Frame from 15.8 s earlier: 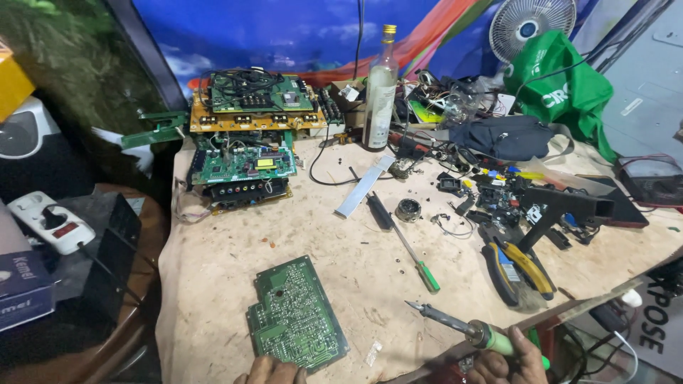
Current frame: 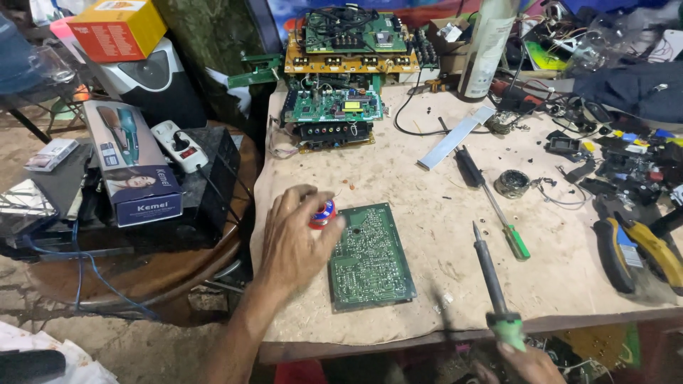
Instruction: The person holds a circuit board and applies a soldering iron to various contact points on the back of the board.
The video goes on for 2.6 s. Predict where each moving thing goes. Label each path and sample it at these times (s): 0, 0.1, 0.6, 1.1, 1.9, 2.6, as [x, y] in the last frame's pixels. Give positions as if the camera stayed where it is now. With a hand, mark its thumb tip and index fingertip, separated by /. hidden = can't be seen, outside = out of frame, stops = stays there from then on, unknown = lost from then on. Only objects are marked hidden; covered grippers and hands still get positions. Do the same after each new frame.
green circuit board: [368, 257] [368, 257] [381, 264] [399, 288] [375, 291] [382, 310]
green-handled soldering iron: [504, 318] [490, 294] [477, 286] [494, 266] [434, 298] [445, 334]
left hand: [341, 222]/[332, 196] [357, 304]/[351, 252] [341, 302]/[350, 279] [357, 290]/[359, 278] [359, 331]/[344, 306] [377, 352]/[351, 328]
right hand: [500, 341]/[495, 360] [476, 360]/[476, 308] [455, 324]/[466, 304] [461, 300]/[493, 285] [431, 319]/[440, 339] [445, 364]/[428, 362]

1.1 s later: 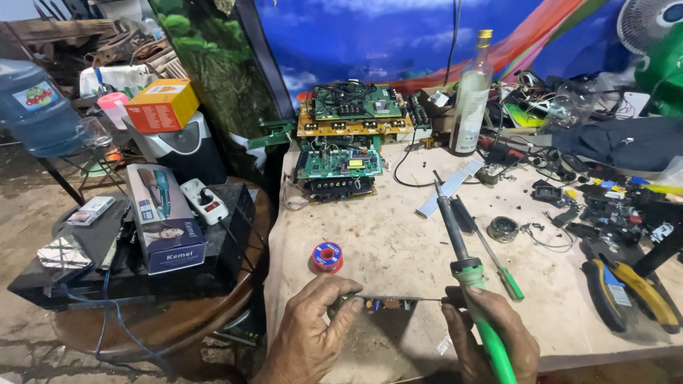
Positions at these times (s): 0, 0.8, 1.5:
green circuit board: [393, 300] [377, 316] [380, 323]
green-handled soldering iron: [468, 276] [434, 326] [449, 366]
left hand: [357, 298]/[359, 291] [361, 342]/[347, 319] [376, 359]/[354, 339]
right hand: [445, 309]/[467, 291] [432, 347]/[442, 368] outside

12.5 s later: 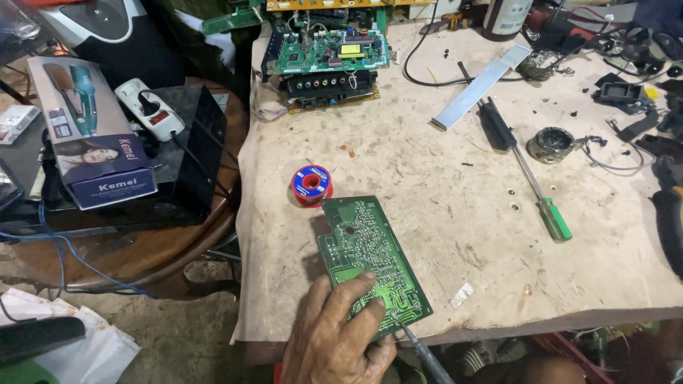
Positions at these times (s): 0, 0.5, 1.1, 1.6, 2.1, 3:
green circuit board: [374, 267] [373, 271] [376, 282] [378, 293] [385, 299] [394, 299]
green-handled soldering iron: hidden hidden [508, 283] [471, 279] [476, 283] [485, 284]
left hand: [384, 327]/[380, 305] [372, 335]/[378, 307] [372, 317]/[359, 284] [385, 319]/[365, 293] [389, 324]/[373, 300] [396, 322]/[377, 300]

